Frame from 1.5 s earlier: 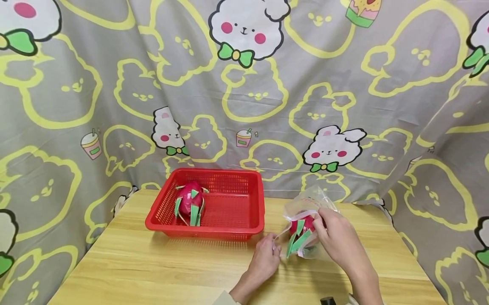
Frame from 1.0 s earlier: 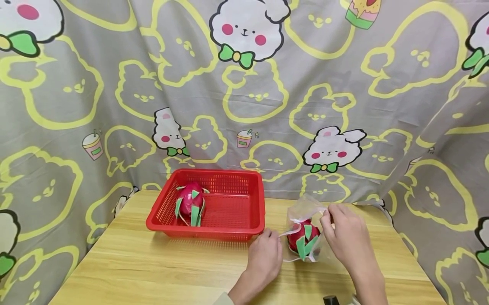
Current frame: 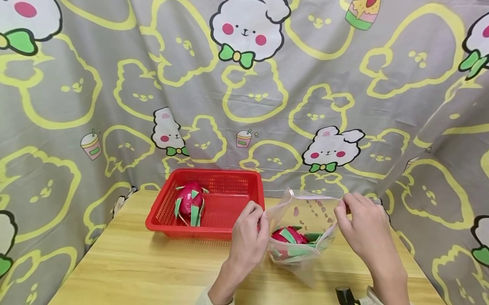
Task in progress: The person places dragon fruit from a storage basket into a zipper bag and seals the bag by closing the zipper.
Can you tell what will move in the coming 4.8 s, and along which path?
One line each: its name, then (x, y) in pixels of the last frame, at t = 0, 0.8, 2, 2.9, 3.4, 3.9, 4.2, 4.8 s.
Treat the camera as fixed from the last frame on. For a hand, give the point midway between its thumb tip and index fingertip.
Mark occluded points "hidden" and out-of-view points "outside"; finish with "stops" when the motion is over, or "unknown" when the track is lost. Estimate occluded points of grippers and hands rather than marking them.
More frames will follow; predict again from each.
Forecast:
clear plastic zipper bag: (303, 232) (296, 231) (292, 236) (298, 231) (300, 227) (299, 227) (296, 227) (302, 230)
pink dragon fruit with green leaves: (291, 243) (285, 245) (281, 249) (292, 244) (294, 243) (293, 242) (298, 242) (298, 242)
left hand: (269, 222) (279, 203) (267, 207) (276, 203) (276, 195) (271, 202) (257, 196) (235, 192)
right hand: (346, 211) (341, 220) (301, 190) (339, 204) (339, 207) (340, 205) (341, 205) (345, 207)

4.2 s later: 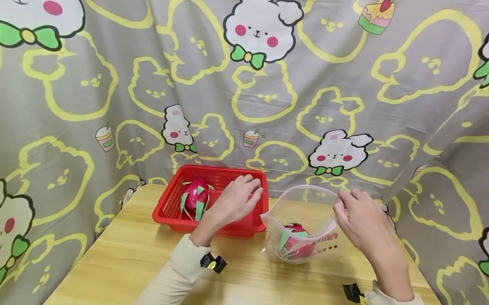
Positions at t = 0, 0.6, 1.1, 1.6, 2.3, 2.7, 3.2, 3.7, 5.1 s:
clear plastic zipper bag: (300, 227) (306, 230) (308, 231) (310, 229) stops
pink dragon fruit with green leaves: (196, 197) (196, 197) (196, 197) (202, 197) (202, 197) (209, 196) (211, 196) (212, 195) (215, 193)
left hand: (262, 194) (241, 190) (214, 189) (200, 195) (200, 195) (207, 196) (210, 195) (212, 194) (210, 184)
right hand: (346, 207) (350, 210) (352, 208) (353, 208) (356, 213) stops

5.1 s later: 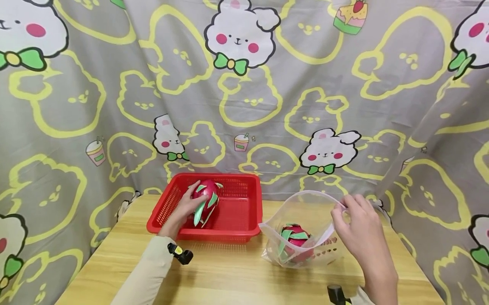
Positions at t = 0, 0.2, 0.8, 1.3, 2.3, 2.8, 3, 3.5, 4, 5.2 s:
pink dragon fruit with green leaves: (206, 198) (204, 196) (206, 191) (212, 198) (203, 187) (201, 187) (209, 189) (217, 191) (225, 197) (235, 203)
left hand: (202, 190) (199, 186) (196, 182) (203, 195) (199, 191) (194, 195) (200, 199) (206, 202) (213, 204) (224, 200)

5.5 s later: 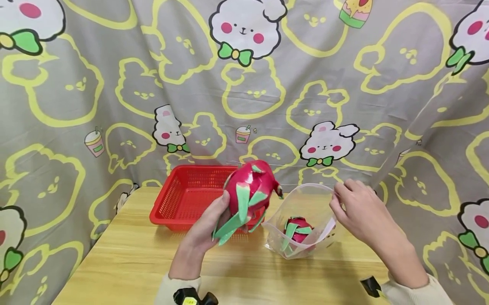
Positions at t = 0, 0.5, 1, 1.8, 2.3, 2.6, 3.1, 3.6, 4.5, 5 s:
clear plastic zipper bag: (302, 224) (305, 232) (304, 237) (309, 239) (307, 239) (306, 241) (309, 240) (307, 238) (306, 242) (309, 241)
pink dragon fruit with green leaves: (249, 192) (292, 204) (296, 213) (301, 227) (298, 217) (298, 216) (297, 213) (303, 212) (308, 219) (306, 221)
left hand: (241, 195) (278, 198) (286, 202) (293, 223) (296, 215) (294, 211) (292, 208) (300, 207) (303, 217) (303, 221)
right hand: (341, 203) (338, 203) (333, 205) (334, 203) (329, 207) (335, 207) (344, 214) (341, 222) (340, 217) (337, 210)

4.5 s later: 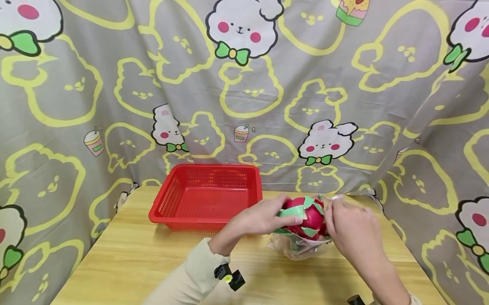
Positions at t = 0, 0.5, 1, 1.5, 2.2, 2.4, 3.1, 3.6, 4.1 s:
clear plastic zipper bag: (302, 241) (306, 240) (305, 239) (313, 234) (312, 239) (310, 240) (311, 237) (310, 233) (306, 230)
pink dragon fruit with green leaves: (304, 218) (302, 220) (305, 221) (306, 222) (312, 223) (313, 223) (316, 228) (309, 232) (305, 232)
left hand: (300, 215) (299, 220) (301, 220) (302, 222) (313, 216) (316, 216) (305, 220) (301, 228) (302, 223)
right hand: (336, 216) (334, 208) (329, 200) (331, 197) (323, 200) (319, 200) (327, 201) stops

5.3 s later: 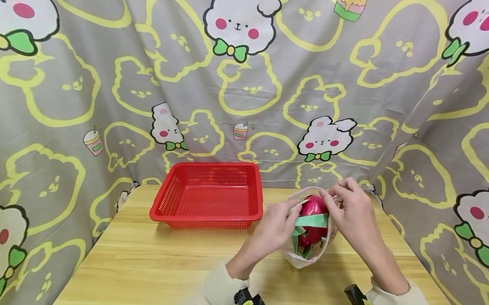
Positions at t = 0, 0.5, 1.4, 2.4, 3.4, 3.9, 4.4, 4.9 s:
clear plastic zipper bag: (309, 230) (309, 227) (313, 228) (311, 227) (307, 218) (305, 218) (306, 220) (300, 229)
pink dragon fruit with green leaves: (307, 242) (307, 242) (307, 242) (307, 242) (298, 231) (296, 231) (296, 234) (290, 240)
pink dragon fruit with green leaves: (313, 218) (317, 216) (319, 220) (315, 221) (312, 218) (311, 223) (310, 224) (308, 228)
left hand: (305, 206) (311, 210) (313, 221) (294, 220) (276, 202) (276, 192) (273, 189) (287, 216)
right hand: (325, 199) (329, 198) (335, 199) (335, 199) (340, 195) (343, 210) (353, 211) (345, 206)

